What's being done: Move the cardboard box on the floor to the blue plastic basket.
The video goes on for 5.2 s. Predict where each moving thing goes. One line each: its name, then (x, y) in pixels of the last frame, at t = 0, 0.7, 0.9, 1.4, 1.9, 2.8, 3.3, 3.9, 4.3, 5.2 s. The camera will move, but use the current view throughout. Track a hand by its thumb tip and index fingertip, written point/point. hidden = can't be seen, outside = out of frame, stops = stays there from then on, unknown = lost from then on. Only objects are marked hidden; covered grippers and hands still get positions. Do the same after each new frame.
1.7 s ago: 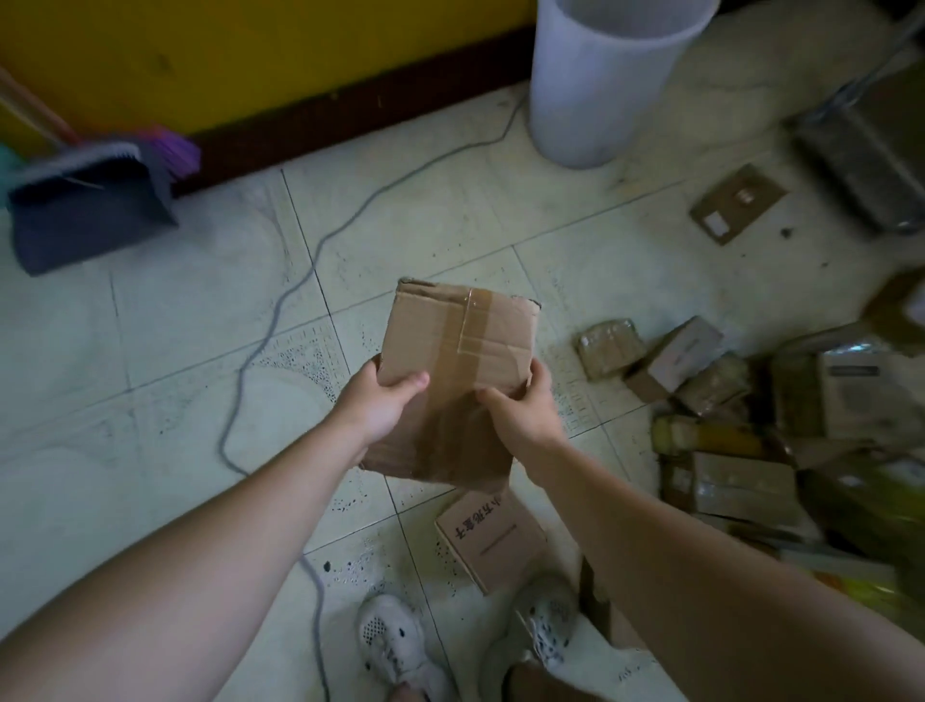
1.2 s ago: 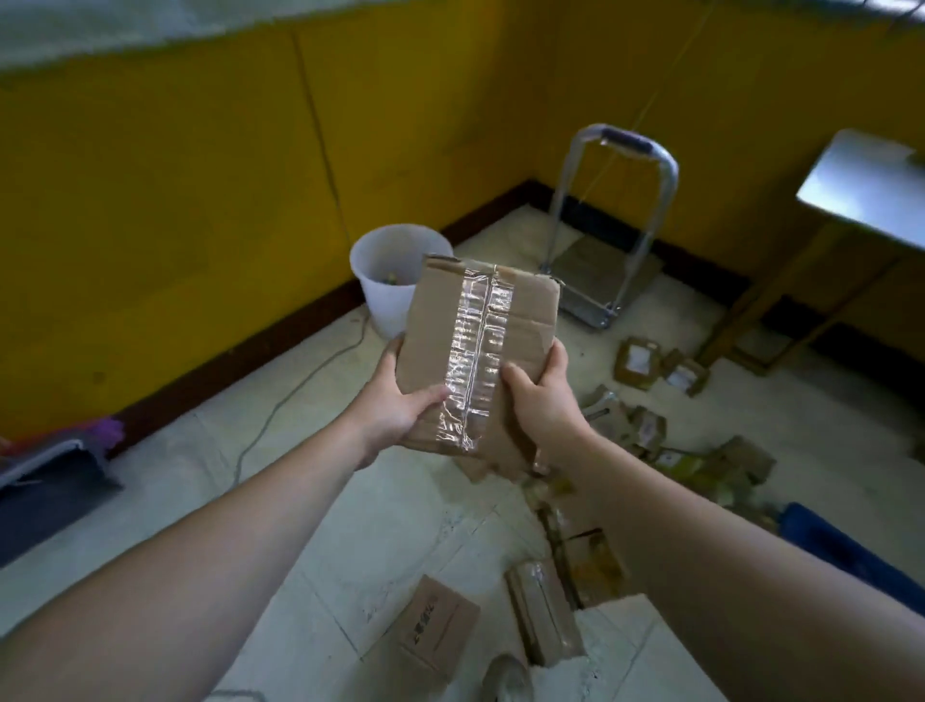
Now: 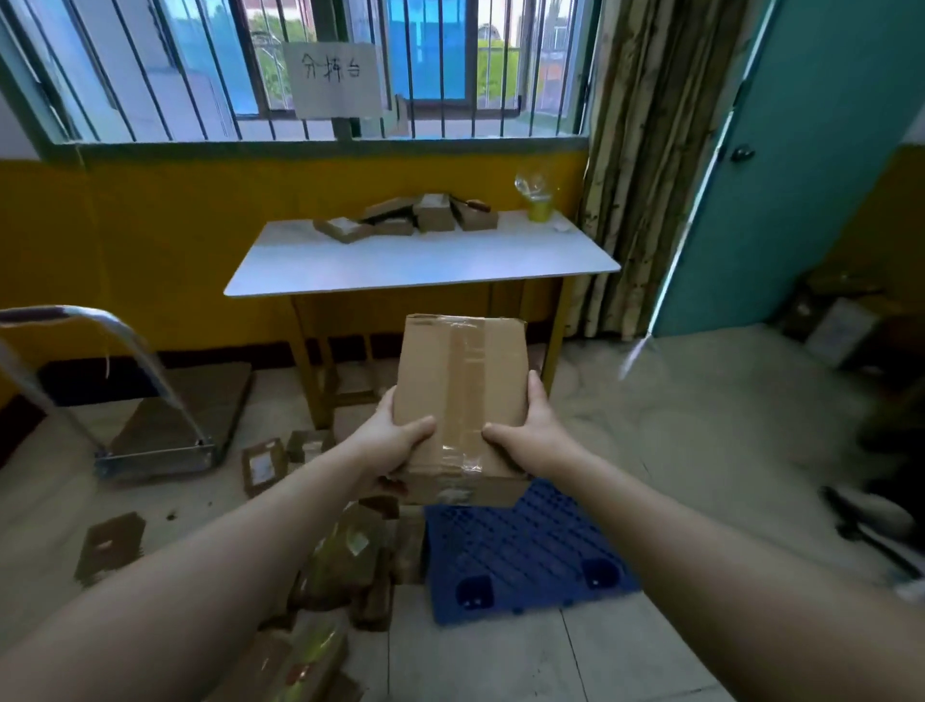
large taped cardboard box: (460, 405) (459, 445) (462, 477) (457, 505) stops
flat cardboard box with white and blue label: outside outside outside outside outside outside outside outside outside (263, 555)
left hand: (435, 415)/(403, 382) (444, 447)/(426, 440) (450, 485)/(437, 477) (441, 527)/(438, 502) (425, 501)/(408, 488) (210, 598)/(169, 584) outside outside outside (200, 608)/(185, 598)
right hand: (477, 423)/(535, 366) (475, 441)/(489, 415) (475, 478)/(484, 456) (470, 511)/(479, 484) (467, 484)/(479, 471) (318, 513)/(330, 486) outside/(182, 698) outside outside (236, 572)/(314, 511)

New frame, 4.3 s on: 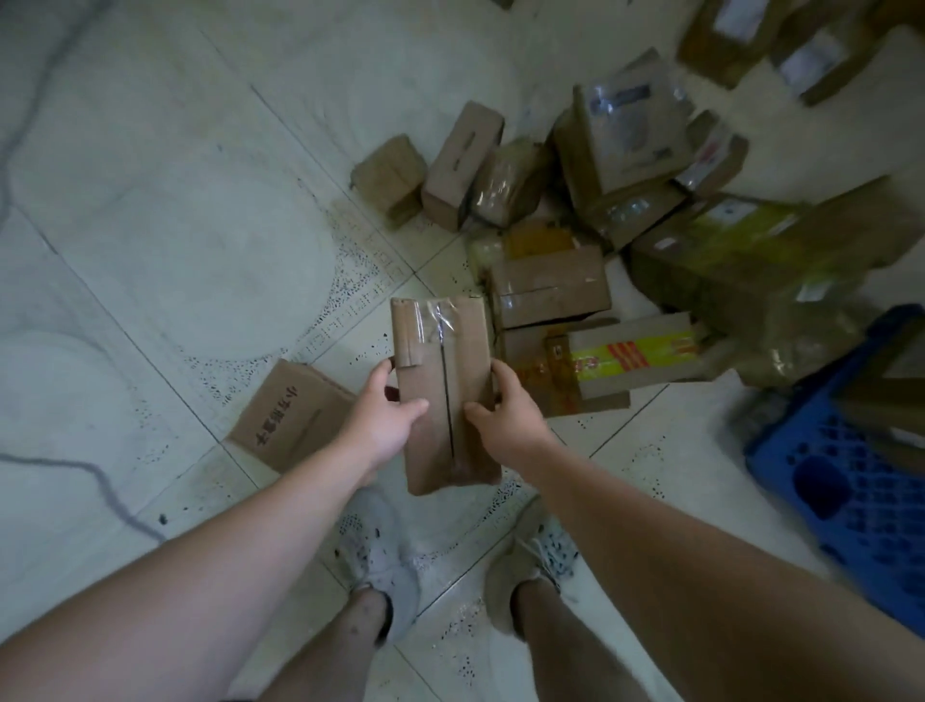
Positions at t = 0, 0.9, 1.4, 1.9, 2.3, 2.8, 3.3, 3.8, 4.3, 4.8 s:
flat cardboard box with white and blue label: (445, 394) outside hidden hidden outside (864, 498) (843, 475) (867, 489) stops

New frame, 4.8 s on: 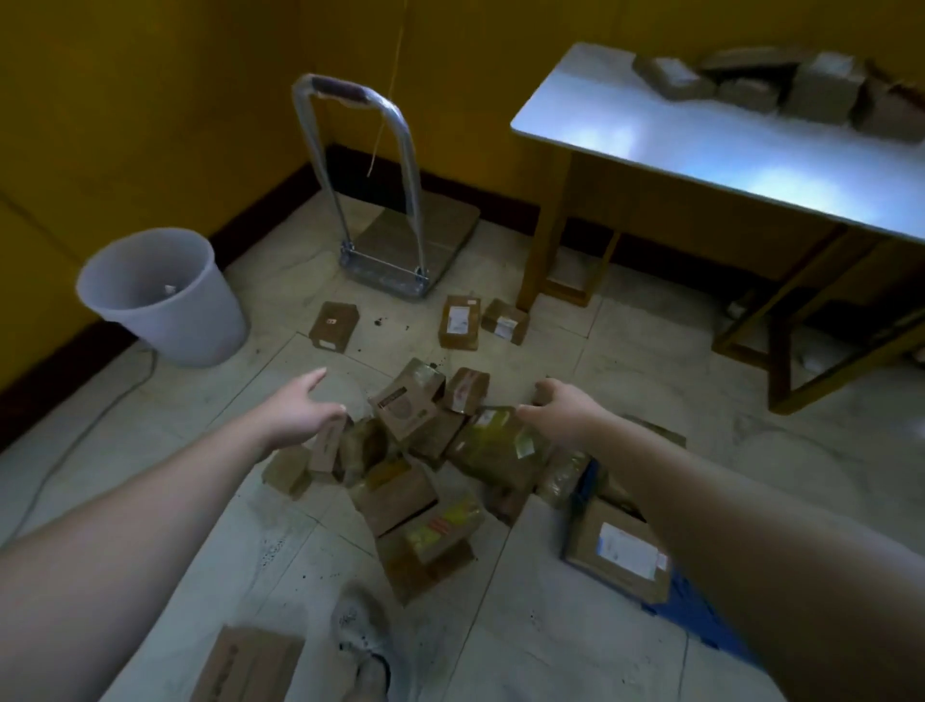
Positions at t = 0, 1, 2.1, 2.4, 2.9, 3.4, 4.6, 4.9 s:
cardboard box with USB fan print: (406, 407) (400, 407) (495, 290) (745, 372) outside outside (706, 473) (696, 474)
left hand: (345, 405)/(327, 365) (386, 415)/(364, 415) (451, 279)/(445, 255) (720, 367)/(699, 326) outside outside (658, 489)/(663, 450) (649, 497)/(656, 459)
right hand: (516, 408)/(535, 381) (411, 405)/(427, 393) (501, 306)/(546, 276) (789, 442)/(843, 397) outside outside (736, 489)/(729, 488) (724, 489)/(719, 486)

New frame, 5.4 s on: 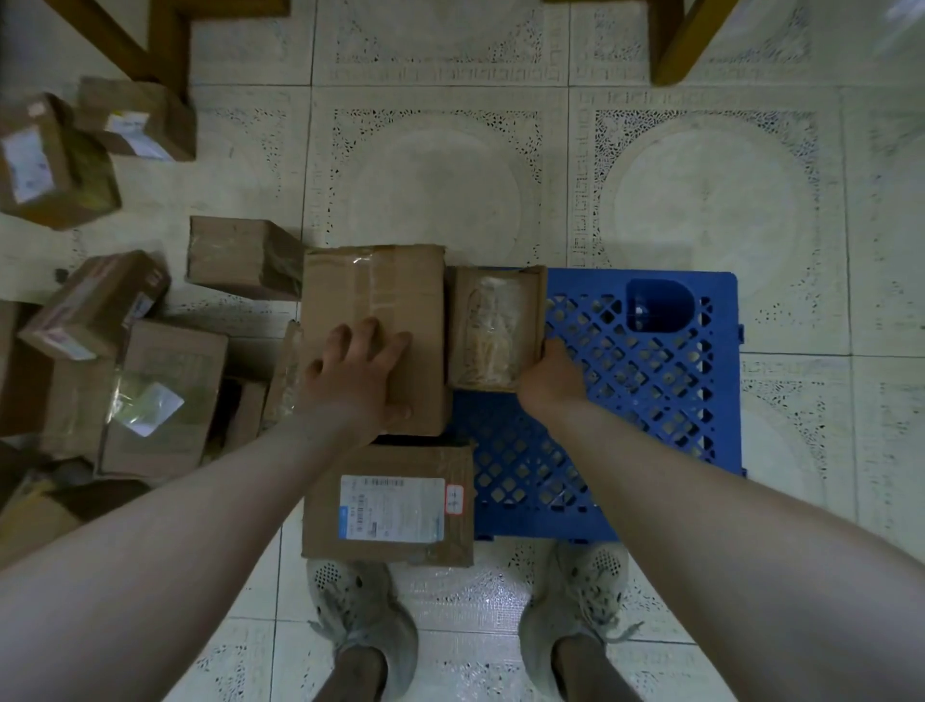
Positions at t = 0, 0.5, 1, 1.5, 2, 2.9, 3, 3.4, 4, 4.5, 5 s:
cardboard box with USB fan print: (496, 329) (499, 388) (494, 376) stops
cardboard box with yellow and red tape: (67, 606) (67, 606) (67, 606) (67, 606) (67, 606) (67, 606) (67, 606) (67, 606) (52, 620) outside hidden
left hand: (408, 404)/(403, 321) (405, 404)/(401, 329) (406, 401)/(402, 329) (395, 401)/(390, 323) outside unknown
right hand: (528, 365)/(537, 344) (533, 435)/(532, 416) (538, 420)/(532, 392) (534, 408)/(556, 383) (285, 461)/(385, 366) unknown

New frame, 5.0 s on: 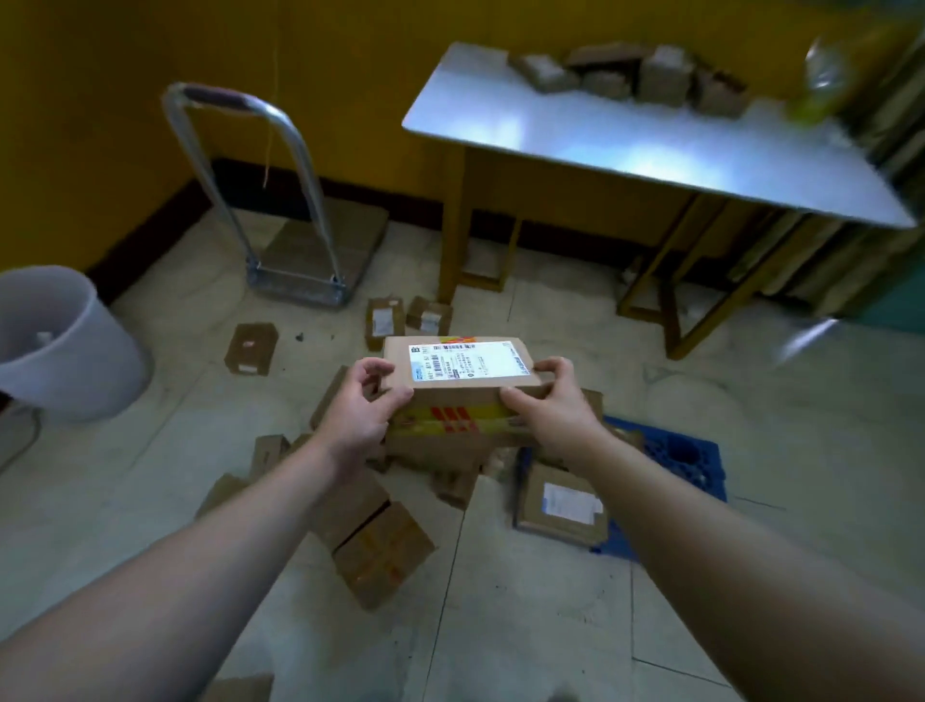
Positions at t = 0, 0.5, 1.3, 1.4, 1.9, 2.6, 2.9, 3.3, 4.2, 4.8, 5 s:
cardboard box with yellow and red tape: (460, 388) (813, 344) (723, 337) (710, 349) (649, 401) (623, 419) (630, 416) stops
left hand: (405, 384)/(394, 362) (771, 309)/(758, 263) (693, 309)/(681, 289) (666, 336)/(655, 314) (606, 423)/(598, 389) (601, 440)/(595, 407) (600, 437)/(595, 406) (597, 435)/(593, 405) (559, 377)/(515, 333) outside outside
right hand: (500, 387)/(528, 361) (850, 405)/outside (744, 366)/(757, 308) (728, 374)/(739, 323) (659, 419)/(658, 384) (645, 435)/(627, 405) (637, 437)/(625, 405) (629, 434)/(625, 412) (643, 366)/(631, 338) (276, 579)/(277, 509) (162, 650)/(182, 584)

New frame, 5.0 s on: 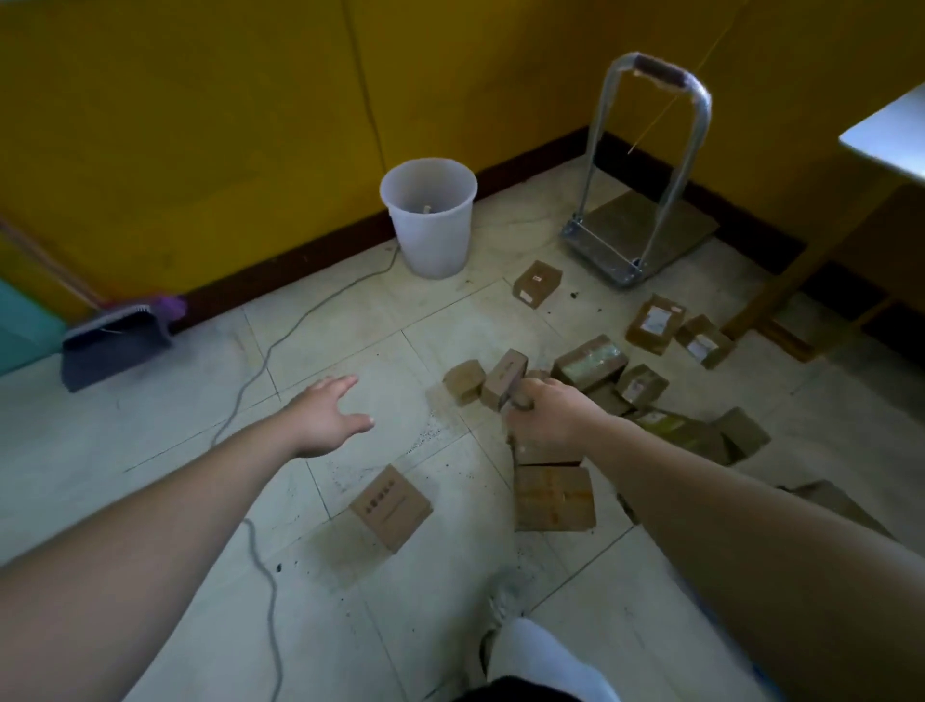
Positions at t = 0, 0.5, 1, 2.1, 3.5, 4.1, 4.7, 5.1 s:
square cardboard box with Chinese characters: (390, 508) (390, 508) (390, 508) (554, 324) outside outside (842, 697) (836, 684)
left hand: (373, 416)/(354, 371) (348, 390)/(340, 370) (374, 469)/(369, 451) (526, 312)/(523, 291) outside outside (811, 700)/(823, 661) (796, 682)/(814, 635)
right hand: (505, 410)/(515, 387) (428, 392)/(452, 382) (410, 485)/(435, 483) (575, 326)/(605, 318) outside outside outside outside

